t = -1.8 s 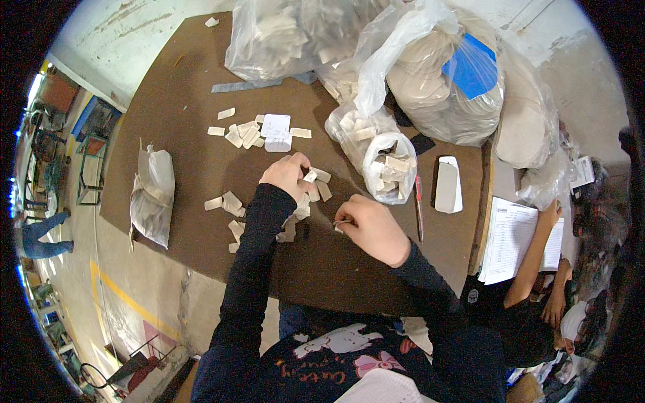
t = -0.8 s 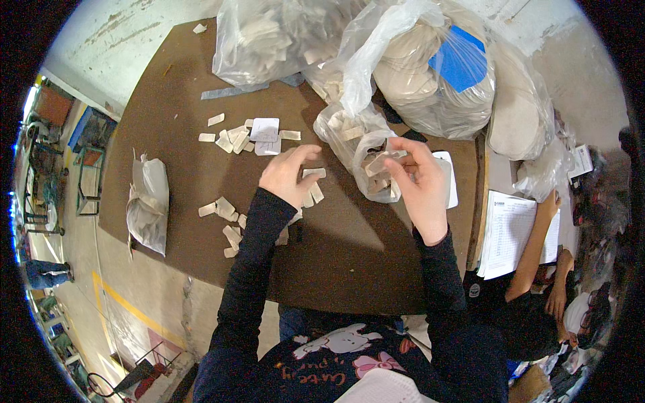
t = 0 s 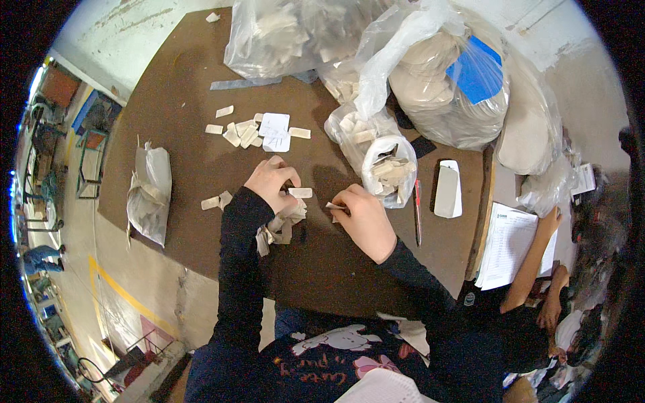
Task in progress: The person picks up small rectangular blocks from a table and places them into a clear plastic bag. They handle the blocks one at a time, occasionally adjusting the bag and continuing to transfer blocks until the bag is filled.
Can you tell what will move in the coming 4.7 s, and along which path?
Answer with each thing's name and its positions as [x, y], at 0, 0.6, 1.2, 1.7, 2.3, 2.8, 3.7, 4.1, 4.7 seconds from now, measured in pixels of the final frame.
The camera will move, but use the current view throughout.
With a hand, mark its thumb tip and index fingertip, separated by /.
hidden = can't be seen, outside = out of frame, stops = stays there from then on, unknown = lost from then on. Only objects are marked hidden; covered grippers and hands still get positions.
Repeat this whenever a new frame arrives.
small beige rectangular block: [300, 192] [311, 194] [319, 202] [365, 179] hidden hidden hidden hidden hidden
small beige rectangular block: [336, 207] [337, 207] [403, 165] hidden hidden hidden hidden hidden hidden
handful of small beige blocks: hidden hidden hidden hidden hidden [284, 209] [361, 181] [359, 187] [363, 196]
left hand: [289, 197]/[293, 182] [298, 200]/[298, 186] [309, 201]/[307, 193] [359, 186]/[349, 179] [280, 136]/[281, 126] [251, 123]/[251, 114] [348, 163]/[369, 166] [356, 190]/[371, 181] [366, 199]/[371, 194]
right hand: [335, 213]/[337, 205] [341, 210]/[343, 204] [414, 173]/[414, 159] [411, 177]/[415, 156] [370, 190]/[372, 170] [295, 216]/[283, 204] [384, 170]/[381, 157] [367, 182]/[364, 163] [390, 173]/[390, 165]

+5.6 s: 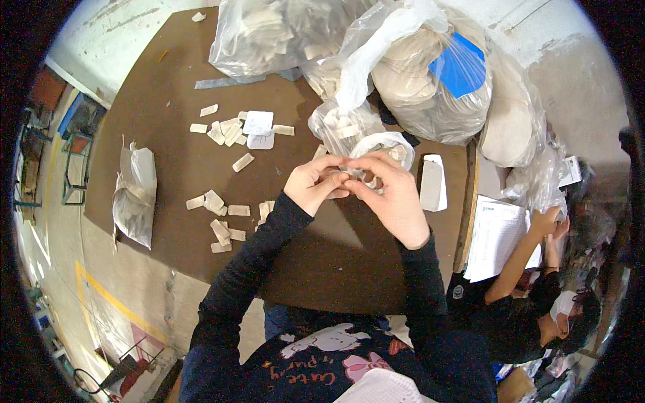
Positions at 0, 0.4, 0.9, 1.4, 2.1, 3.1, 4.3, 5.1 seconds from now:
small beige rectangular block: [243, 162] [243, 162] [243, 162] [243, 162] [243, 162] [253, 168] [257, 142] hidden
small beige rectangular block: [319, 152] [319, 152] [316, 159] [338, 198] hidden hidden hidden hidden
handful of small beige blocks: hidden hidden hidden hidden [284, 210] [284, 210] [288, 212] [342, 185]
left hand: [341, 174]/[349, 158] [312, 159]/[311, 144] [316, 163]/[312, 152] [336, 209]/[351, 162] [243, 162]/[239, 155] [256, 173]/[245, 160] [277, 147]/[279, 136] [341, 180]/[346, 167]
right hand: [354, 182]/[355, 168] [398, 160]/[398, 149] [345, 180]/[343, 165] [345, 202]/[343, 188] [351, 190]/[352, 166] [394, 174]/[395, 164] [293, 218]/[288, 203] [363, 182]/[367, 168]

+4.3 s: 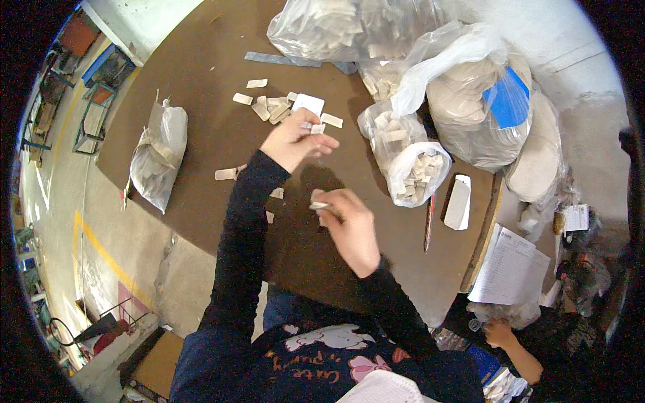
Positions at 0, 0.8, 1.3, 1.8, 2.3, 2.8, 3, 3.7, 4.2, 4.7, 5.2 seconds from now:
handful of small beige blocks: [319, 205] [377, 188] [374, 207] [381, 184] [382, 175] [393, 191] [387, 183] hidden hidden hidden hidden
handful of small beige blocks: hidden hidden hidden hidden hidden hidden hidden hidden [247, 242] [220, 245] [235, 243]
left hand: [324, 138]/[326, 128] [378, 183]/[383, 172] [377, 207]/[390, 174] [381, 187]/[392, 166] [380, 182]/[389, 178] [386, 192]/[389, 183] [384, 178]/[385, 174] [243, 142]/[246, 128] [232, 231]/[237, 212] [214, 235]/[217, 226] [244, 243]/[237, 239]
right hand: [325, 212]/[323, 195] [401, 190]/[407, 178] [390, 201]/[390, 190] [408, 188]/[414, 176] [423, 181]/[430, 170] [411, 188]/[404, 185] [429, 183]/[433, 175] [385, 199]/[390, 186] [318, 217]/[323, 210] [254, 214]/[259, 203] [279, 199]/[278, 198]

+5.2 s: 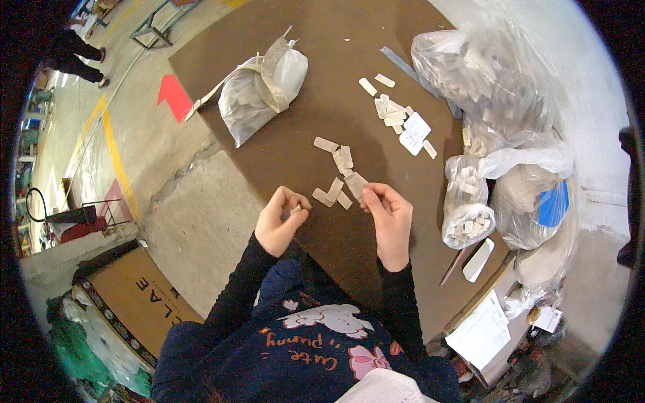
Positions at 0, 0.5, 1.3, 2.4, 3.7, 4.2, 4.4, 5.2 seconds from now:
small beige rectangular block: [326, 145] [326, 145] [326, 145] [326, 145] [326, 145] [328, 140] [329, 143] [329, 178]
handful of small beige blocks: [295, 209] [289, 212] [281, 202] [299, 192] [290, 193] [277, 190] stops
left hand: [304, 212]/[298, 205] [291, 187]/[299, 190] [281, 184]/[282, 183] [296, 165]/[305, 166] [290, 167]/[293, 164] [275, 165]/[278, 165] stops
right hand: [364, 191]/[360, 189] [340, 202]/[339, 187] [323, 213]/[325, 193] [361, 163]/[363, 159] [337, 177]/[339, 169] [332, 150]/[331, 146] [331, 159]/[338, 160] [333, 186]/[334, 173]

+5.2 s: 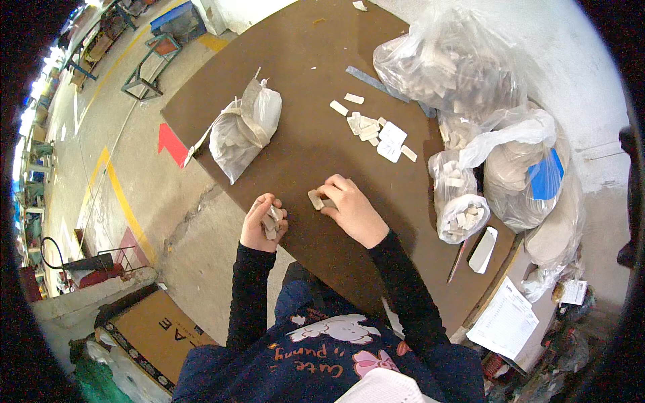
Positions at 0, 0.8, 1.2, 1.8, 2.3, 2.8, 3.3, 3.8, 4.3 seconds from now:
small beige rectangular block: [316, 199] [332, 206] [325, 207] hidden hidden hidden hidden hidden hidden
handful of small beige blocks: [272, 221] [296, 222] [295, 224] [309, 222] [343, 159] [325, 126] [322, 129] stops
left hand: [265, 198]/[267, 197] [291, 200]/[295, 199] [288, 202]/[293, 201] [303, 197]/[310, 197] [334, 134]/[347, 141] [313, 100]/[323, 107] [318, 105]/[326, 111] stops
right hand: [323, 207]/[321, 194] [345, 203]/[344, 197] [326, 211]/[331, 204] [405, 156]/[414, 151] [358, 139]/[363, 134] [344, 117]/[349, 112] [369, 131]/[374, 123] [348, 112]/[352, 107] [351, 117]/[352, 112]

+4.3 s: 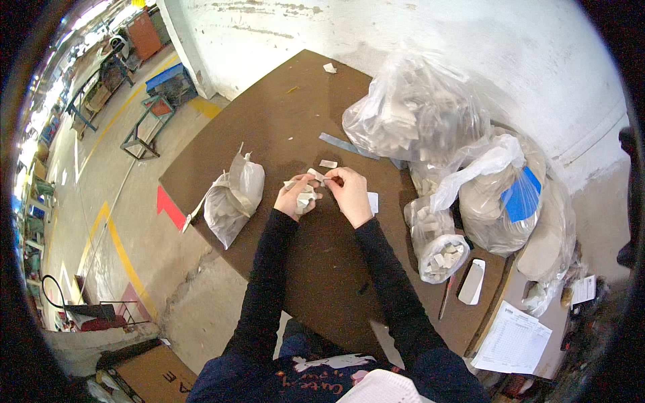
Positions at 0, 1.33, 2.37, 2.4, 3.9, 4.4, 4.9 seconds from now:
small clear plastic bag with rolled rim: [443, 258] [443, 258] [443, 258] [443, 258] [431, 251] [457, 238] [448, 245]
small beige rectangular block: [329, 163] [329, 163] [298, 180] [302, 181] hidden hidden hidden
handful of small beige blocks: [305, 197] [308, 190] [296, 198] [299, 199] [459, 290] [468, 240] hidden
left hand: [301, 175]/[310, 176] [303, 173]/[309, 178] [296, 180]/[295, 178] [302, 184]/[302, 182] [420, 251]/[414, 238] [467, 233]/[468, 217] [490, 202]/[490, 190]
right hand: [328, 180]/[329, 175] [350, 204]/[349, 192] [346, 207]/[352, 204] [350, 209]/[355, 205] [469, 274]/[468, 266] [458, 227]/[453, 219] [455, 220]/[447, 206]

